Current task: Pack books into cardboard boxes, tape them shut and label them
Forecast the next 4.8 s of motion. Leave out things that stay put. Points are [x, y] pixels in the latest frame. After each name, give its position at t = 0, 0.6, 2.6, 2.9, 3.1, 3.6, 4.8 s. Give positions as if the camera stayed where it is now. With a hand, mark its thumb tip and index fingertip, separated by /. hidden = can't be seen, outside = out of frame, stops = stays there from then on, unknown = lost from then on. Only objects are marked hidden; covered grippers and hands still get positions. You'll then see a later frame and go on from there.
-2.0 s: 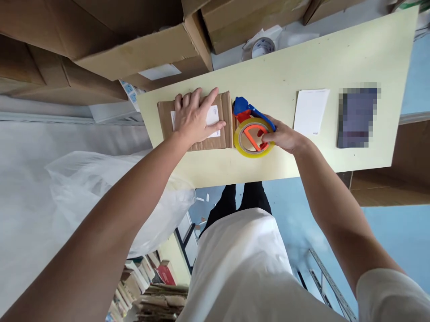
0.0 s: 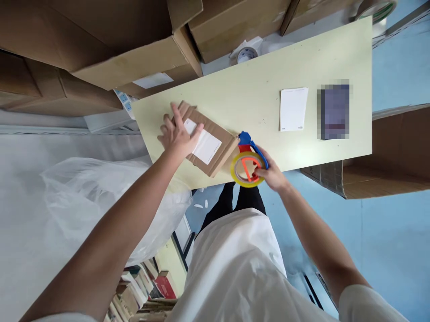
small flat cardboard parcel: [204, 141] [195, 149] [204, 146] [206, 146] [210, 144] [214, 150] [210, 145]
blue and orange tape dispenser with yellow tape: [247, 165] [267, 159] hidden hidden hidden hidden hidden
left hand: [204, 129]/[182, 100] [223, 143]/[214, 127] [194, 162]/[172, 149] unknown
right hand: [254, 172]/[252, 146] [267, 157]/[249, 139] unknown

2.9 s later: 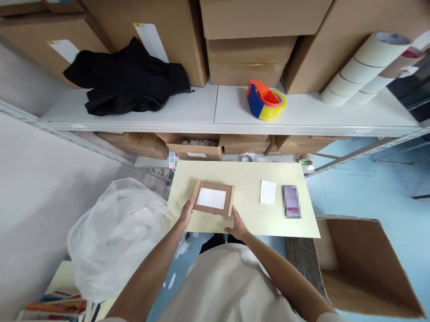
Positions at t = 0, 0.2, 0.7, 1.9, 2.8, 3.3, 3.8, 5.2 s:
white shipping label: [268, 192] [268, 192] [268, 192] [268, 192] [275, 192] [278, 193] [273, 187] [266, 192]
right hand: [227, 229]/[231, 206] [228, 219]/[228, 209] [238, 202]/[236, 207] [271, 206]/[266, 201] [278, 201]/[277, 201] [285, 194]/[285, 197] [276, 192]/[274, 193] [265, 199]/[265, 193]

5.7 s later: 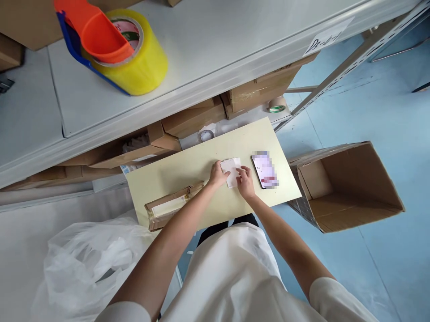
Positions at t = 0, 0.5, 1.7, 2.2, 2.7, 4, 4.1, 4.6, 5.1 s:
white shipping label: [231, 171] [231, 173] [216, 167] [207, 182] [180, 235] [137, 289] [131, 291] [114, 302] [127, 276]
left hand: [229, 173]/[223, 160] [227, 162]/[228, 165] [223, 161]/[223, 165] [206, 173]/[206, 174] [142, 281]/[152, 264] outside outside outside [106, 317]/[114, 317]
right hand: [240, 178]/[235, 170] [230, 181]/[233, 172] [238, 177]/[235, 181] [222, 199]/[225, 172] [181, 247]/[194, 223] outside outside outside outside/[131, 317]

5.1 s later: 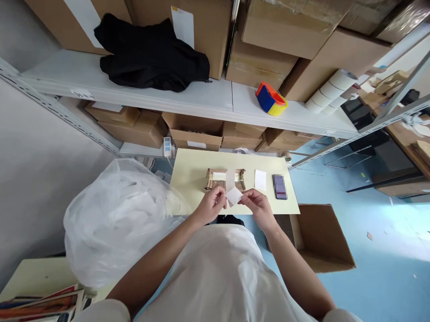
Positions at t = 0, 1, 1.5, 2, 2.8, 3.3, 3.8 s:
white shipping label: [232, 183] [258, 174] [244, 174] [242, 188] [227, 180] [225, 178] [224, 178]
white label backing paper: [233, 197] [204, 129] hidden hidden hidden hidden hidden
left hand: [226, 195]/[224, 201] [202, 125]/[201, 129] [242, 175]/[238, 165] [231, 191]/[228, 193] [215, 180]/[215, 181] [214, 180]/[208, 172] [225, 192]/[226, 175]
right hand: [242, 197]/[242, 199] [262, 173]/[261, 176] [255, 171]/[254, 176] [254, 197]/[257, 189] [240, 180]/[239, 182] [237, 180]/[239, 176] [223, 187]/[226, 174]

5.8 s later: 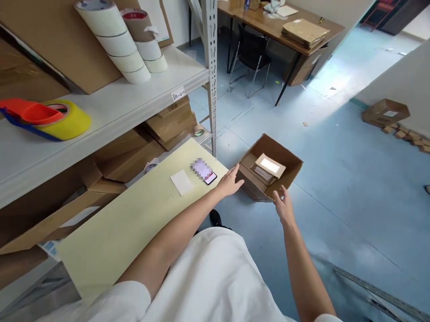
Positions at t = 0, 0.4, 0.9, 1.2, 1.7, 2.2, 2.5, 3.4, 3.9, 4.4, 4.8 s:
left hand: [242, 182]/[238, 165] [176, 231]/[175, 223] outside outside outside outside unknown
right hand: [271, 190]/[277, 184] [215, 204]/[215, 199] outside/[128, 309] outside outside outside unknown

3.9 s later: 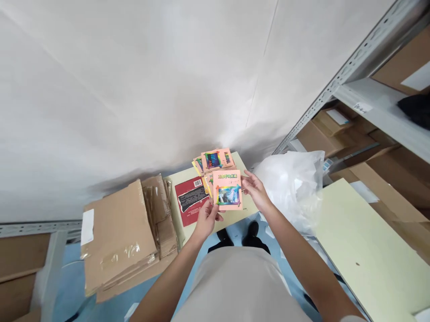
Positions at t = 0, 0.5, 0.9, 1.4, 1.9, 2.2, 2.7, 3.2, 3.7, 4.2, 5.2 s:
small pink book with waterfall picture: [227, 191] [314, 218] [389, 253] [417, 264] outside outside outside outside outside [424, 277] [338, 193]
left hand: [220, 203]/[220, 203] [303, 226]/[297, 220] [380, 248]/[365, 245] [412, 255]/[389, 245] [429, 259]/[410, 251] outside/[427, 249] outside/[422, 259] outside outside outside/[419, 258] unknown
right hand: [244, 180]/[243, 171] [348, 213]/[335, 212] outside outside outside outside outside outside outside outside [345, 200]/[345, 197]

